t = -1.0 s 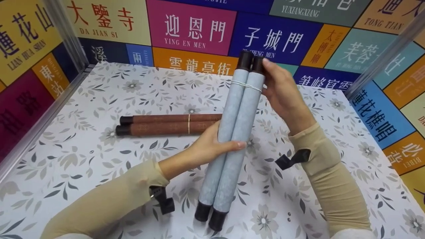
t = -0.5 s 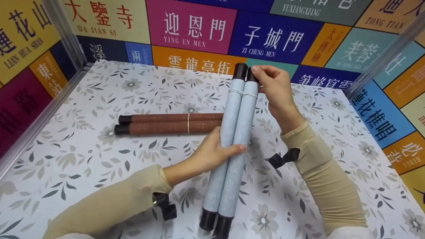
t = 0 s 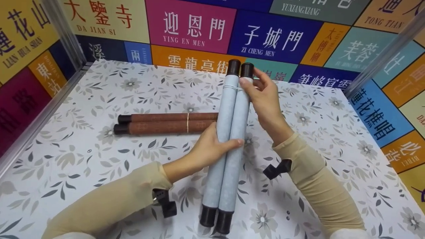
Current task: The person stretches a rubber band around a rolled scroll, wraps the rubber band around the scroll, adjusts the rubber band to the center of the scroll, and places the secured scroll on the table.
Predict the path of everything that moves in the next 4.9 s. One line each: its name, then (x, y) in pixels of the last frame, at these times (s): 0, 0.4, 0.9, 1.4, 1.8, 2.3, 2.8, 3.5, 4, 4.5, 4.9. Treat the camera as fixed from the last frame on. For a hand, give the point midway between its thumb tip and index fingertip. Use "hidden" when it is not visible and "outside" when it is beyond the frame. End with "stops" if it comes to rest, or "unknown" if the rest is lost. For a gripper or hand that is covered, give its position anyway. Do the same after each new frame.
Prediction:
light blue rolled scroll: (230, 143) (224, 131) (232, 126) (227, 126) (229, 124) (233, 129) (233, 122) (236, 114) (237, 117) (233, 117) (233, 119)
white rubber band: (236, 88) (227, 85) (240, 79) (233, 82) (232, 90) (240, 92) (237, 91) (237, 92) (237, 97) (233, 101) (233, 110)
left hand: (240, 131) (233, 119) (240, 129) (237, 128) (238, 128) (241, 129) (243, 129) (246, 132) (246, 138) (245, 134) (245, 133)
right hand: (249, 72) (230, 92) (247, 74) (240, 86) (236, 88) (245, 77) (239, 92) (238, 94) (243, 86) (242, 94) (234, 106)

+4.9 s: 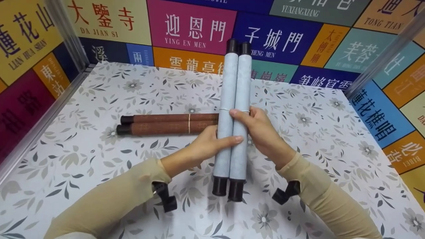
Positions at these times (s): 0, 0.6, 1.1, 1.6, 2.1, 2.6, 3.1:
light blue rolled scroll: (233, 119) (234, 126) (243, 140) (243, 142) (242, 137) (240, 136) (233, 133)
brown rolled scroll: (178, 123) (178, 123) (179, 123) (179, 124) (188, 135) (195, 138) (194, 138)
white rubber band: (233, 111) (238, 116) (247, 134) (249, 136) (245, 128) (240, 127) (233, 123)
left hand: (246, 133) (228, 125) (198, 117) (195, 123) (201, 118) (202, 119) (200, 115)
right hand: (235, 107) (249, 105) (261, 124) (261, 125) (256, 118) (251, 113) (239, 109)

